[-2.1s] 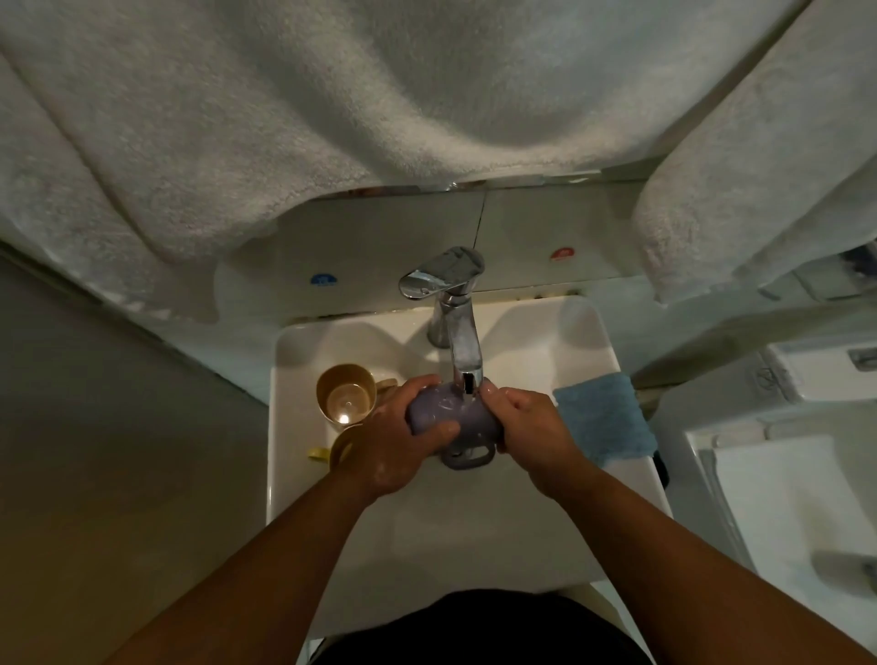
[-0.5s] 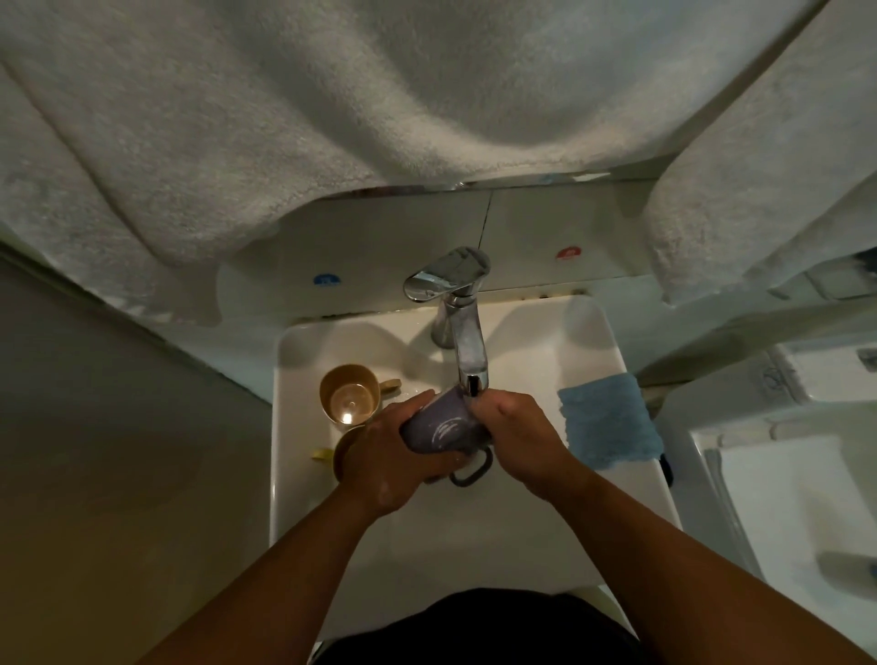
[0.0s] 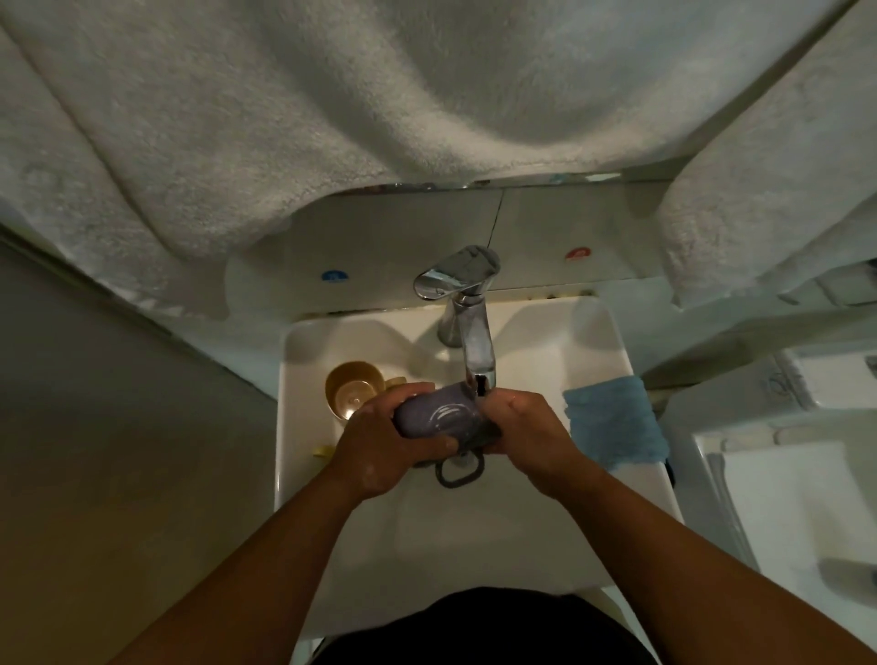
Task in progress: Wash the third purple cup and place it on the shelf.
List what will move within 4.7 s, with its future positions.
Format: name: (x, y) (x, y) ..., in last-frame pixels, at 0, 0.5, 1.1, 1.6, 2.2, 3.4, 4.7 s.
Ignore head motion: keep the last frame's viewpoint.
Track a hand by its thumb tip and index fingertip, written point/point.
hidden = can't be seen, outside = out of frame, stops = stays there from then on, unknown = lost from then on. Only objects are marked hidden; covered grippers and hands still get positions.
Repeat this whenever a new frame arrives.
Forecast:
purple mug: (445, 421) (466, 418) (474, 419) (469, 419) (496, 423) (467, 425) (449, 416)
left hand: (455, 447)/(434, 384) (478, 436)/(457, 379) (490, 462)/(462, 390) (484, 448)/(459, 385) (464, 390)/(482, 404) (452, 412)/(445, 392) (486, 457)/(433, 391)
right hand: (474, 403)/(463, 413) (489, 405)/(478, 409) (489, 404)/(480, 401) (501, 384)/(476, 399) (506, 408)/(492, 408) (504, 388)/(486, 400) (466, 414)/(467, 389)

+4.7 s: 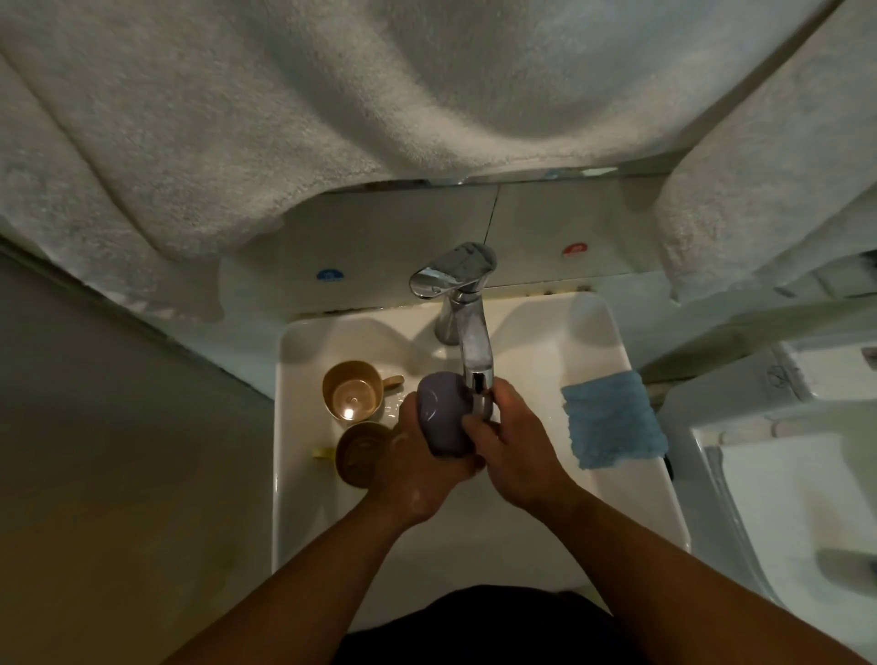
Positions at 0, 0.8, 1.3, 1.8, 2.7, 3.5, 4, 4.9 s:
purple mug: (447, 414) (436, 395) (435, 394) (437, 403) (439, 391) (445, 399) (444, 399) (462, 412)
left hand: (485, 455)/(431, 389) (486, 445)/(394, 355) (473, 445)/(399, 358) (473, 467)/(405, 358) (471, 445)/(415, 352) (473, 465)/(425, 355) (462, 454)/(428, 366) (488, 458)/(470, 384)
right hand: (464, 413)/(465, 387) (473, 392)/(473, 402) (471, 400)/(477, 419) (473, 437)/(475, 425) (472, 421)/(477, 415) (479, 426)/(485, 428) (497, 393)/(488, 391) (479, 394)/(477, 391)

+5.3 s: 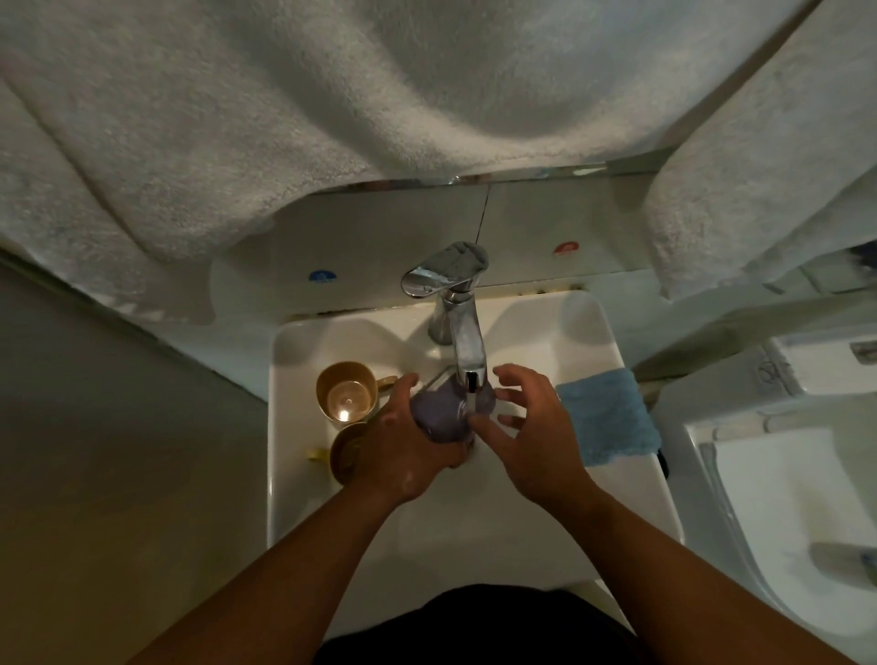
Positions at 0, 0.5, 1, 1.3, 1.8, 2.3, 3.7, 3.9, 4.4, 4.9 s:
left hand: (471, 449)/(420, 370) (458, 450)/(425, 385) (459, 445)/(426, 377) (471, 443)/(439, 378) (464, 446)/(436, 379) (464, 449)/(436, 379) (456, 437)/(430, 369) (457, 440)/(431, 371) (451, 446)/(420, 379) (454, 450)/(435, 381)
right hand: (471, 414)/(494, 369) (463, 420)/(461, 409) (468, 416)/(468, 404) (474, 418)/(467, 408) (475, 425)/(469, 409) (469, 439)/(475, 403) (484, 438)/(466, 404) (485, 434)/(473, 401) (472, 403)/(471, 390) (469, 396)/(464, 399)

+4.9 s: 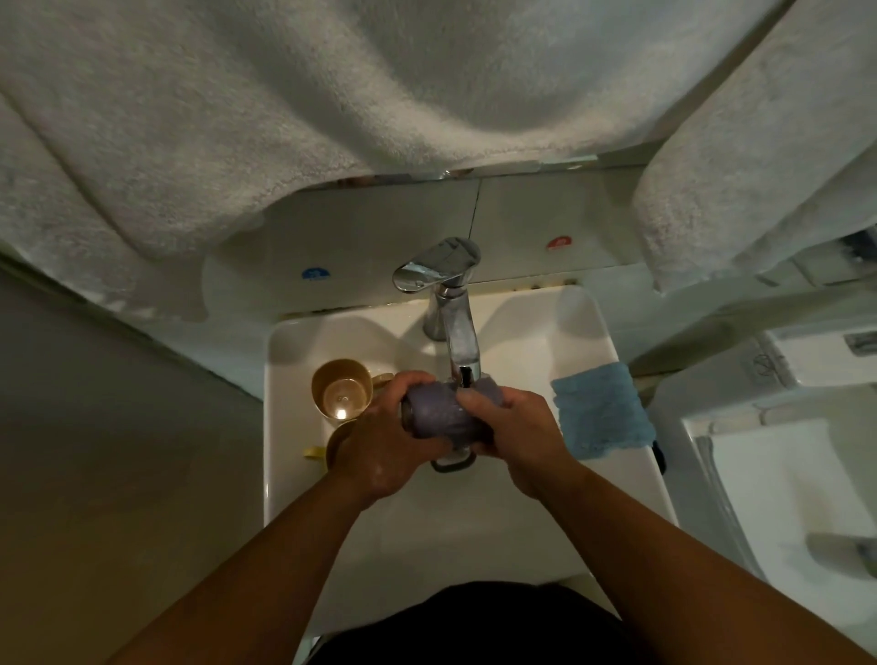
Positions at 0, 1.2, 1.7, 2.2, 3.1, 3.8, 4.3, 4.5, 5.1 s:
purple mug: (449, 411) (438, 407) (441, 408) (441, 411) (438, 415) (440, 408) (460, 416) (469, 417) (469, 425)
left hand: (449, 445)/(430, 377) (458, 438)/(419, 383) (454, 441)/(422, 383) (448, 440)/(424, 373) (450, 437)/(426, 373) (447, 441)/(411, 384) (462, 413)/(441, 371) (460, 390)/(451, 371) (465, 386)/(463, 381)
right hand: (463, 391)/(458, 394) (465, 425)/(464, 402) (464, 430)/(467, 398) (464, 437)/(468, 402) (478, 440)/(454, 404) (464, 427)/(472, 398) (489, 381)/(483, 374) (498, 382)/(486, 379) (487, 389)/(473, 393)

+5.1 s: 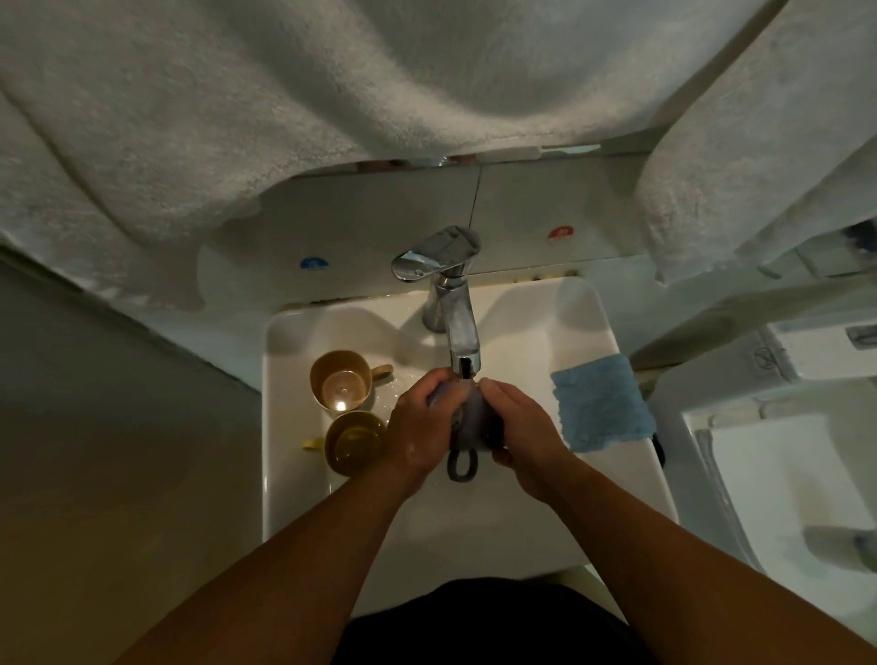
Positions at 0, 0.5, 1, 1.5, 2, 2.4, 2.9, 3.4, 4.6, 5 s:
purple mug: (469, 417) (468, 411) (464, 420) (469, 413) (467, 419) (447, 411) (446, 406) (436, 405) (449, 413) (451, 420)
left hand: (465, 377)/(463, 373) (449, 365)/(463, 370) (449, 379)/(462, 372) (461, 388)/(458, 373) (463, 409)/(451, 389) (472, 458)/(439, 389) (464, 449)/(430, 385) (439, 451)/(412, 372) (464, 455)/(443, 378) (461, 462)/(443, 381)
right hand: (487, 380)/(472, 385) (483, 372)/(467, 377) (473, 379)/(451, 388) (477, 374)/(451, 388) (462, 394)/(468, 375) (462, 376)/(462, 406) (445, 422)/(444, 417) (441, 414)/(437, 391) (464, 413)/(480, 425) (463, 412)/(473, 427)

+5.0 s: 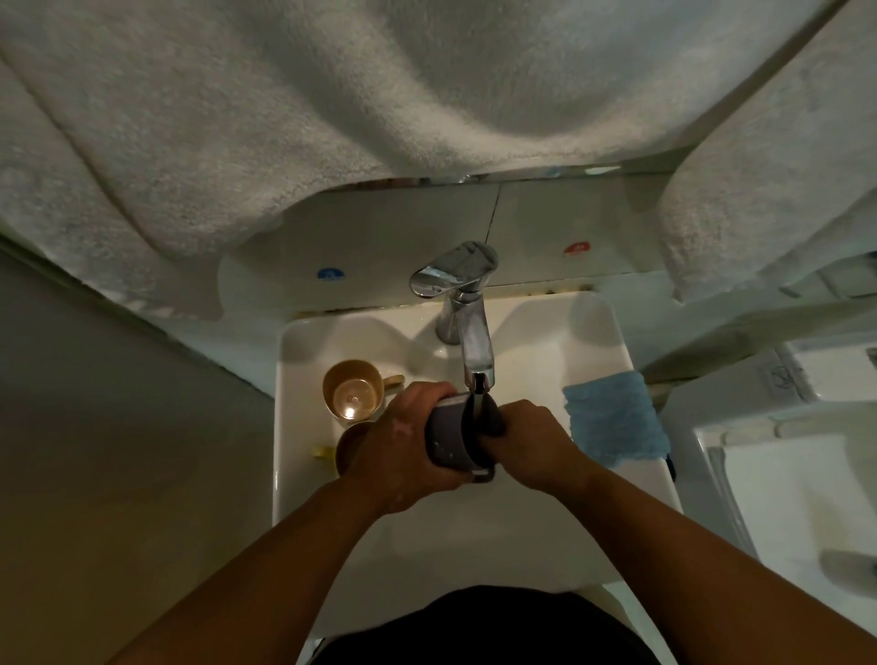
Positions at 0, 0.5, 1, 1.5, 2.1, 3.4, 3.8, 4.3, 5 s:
purple mug: (462, 433) (467, 439) (470, 422) (456, 426) (461, 420) (478, 433) (487, 421) (482, 422) (475, 434)
left hand: (471, 477)/(455, 395) (474, 480)/(470, 394) (466, 465)/(461, 377) (462, 476)/(446, 385) (472, 468)/(449, 381) (494, 475)/(473, 393) (497, 451)/(449, 376) (472, 406)/(461, 397) (476, 394)/(460, 393)
right hand: (475, 426)/(484, 441) (475, 412)/(484, 431) (485, 411)/(484, 439) (467, 436)/(467, 451) (478, 420)/(475, 425) (482, 403)/(479, 388) (510, 396)/(494, 382) (503, 392)/(496, 376) (483, 386)/(467, 401)

